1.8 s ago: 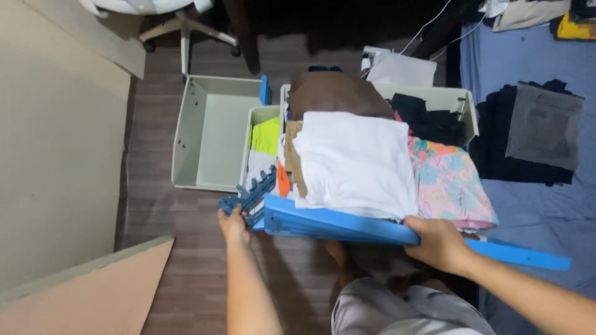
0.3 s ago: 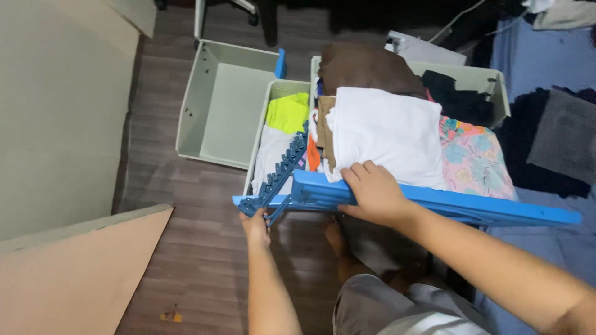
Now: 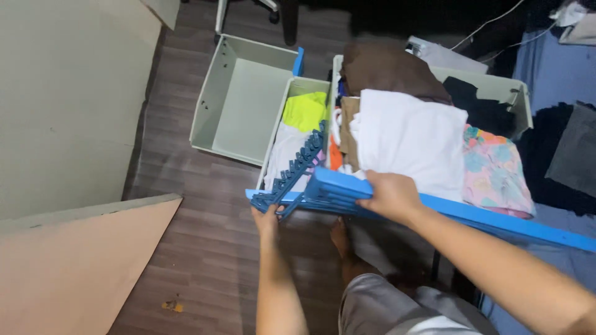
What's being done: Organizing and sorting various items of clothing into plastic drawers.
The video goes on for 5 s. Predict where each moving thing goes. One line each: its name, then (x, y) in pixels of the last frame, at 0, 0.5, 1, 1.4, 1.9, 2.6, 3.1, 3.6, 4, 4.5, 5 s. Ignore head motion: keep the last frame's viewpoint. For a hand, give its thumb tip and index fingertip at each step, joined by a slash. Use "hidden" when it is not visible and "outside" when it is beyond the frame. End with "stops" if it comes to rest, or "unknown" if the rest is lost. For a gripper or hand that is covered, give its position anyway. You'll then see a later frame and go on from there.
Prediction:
blue clip hanger: (292, 174) (264, 149) (179, 166) (187, 182) (186, 163) (251, 96) (458, 143) (575, 292) outside outside outside
blue-fronted drawer full of folded clothes: (428, 149) (424, 133) (419, 143) (401, 152) (394, 147) (431, 113) stops
left hand: (276, 204)/(263, 197) (228, 169)/(219, 159) (131, 237)/(127, 238) (143, 248)/(141, 246) (137, 232)/(134, 234) (181, 168)/(179, 168) (359, 145)/(356, 135) (477, 223)/(466, 204) (566, 281)/(550, 276) outside outside
right hand: (359, 204)/(370, 185) (381, 194)/(402, 179) (355, 199)/(366, 180) (326, 208)/(331, 189) (330, 200)/(329, 172) (411, 152)/(425, 141) (513, 248)/(543, 219) outside outside outside outside

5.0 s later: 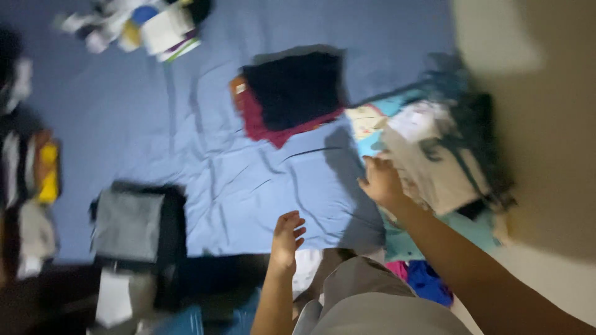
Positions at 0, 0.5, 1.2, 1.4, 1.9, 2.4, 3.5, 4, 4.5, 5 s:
left hand: (295, 217)/(298, 213) (218, 320)/(223, 311) outside outside outside outside unknown
right hand: (358, 178)/(364, 154) (283, 249)/(275, 235) outside outside outside outside outside outside outside outside

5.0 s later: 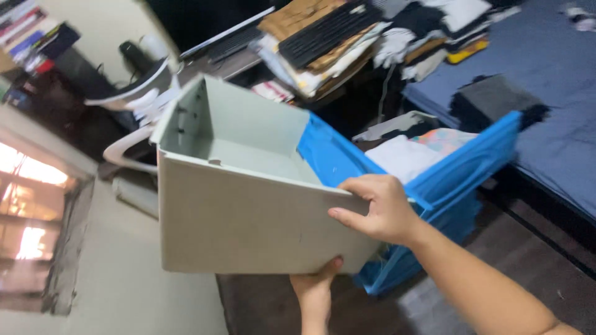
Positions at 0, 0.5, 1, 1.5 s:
empty grey drawer with blue front: (270, 181) (454, 136) (594, 176) outside
left hand: (340, 257)/(319, 243) (497, 239)/(470, 217) (591, 248)/(554, 218) (527, 170)/(528, 170)
right hand: (336, 211)/(340, 195) (541, 203)/(556, 180) outside outside

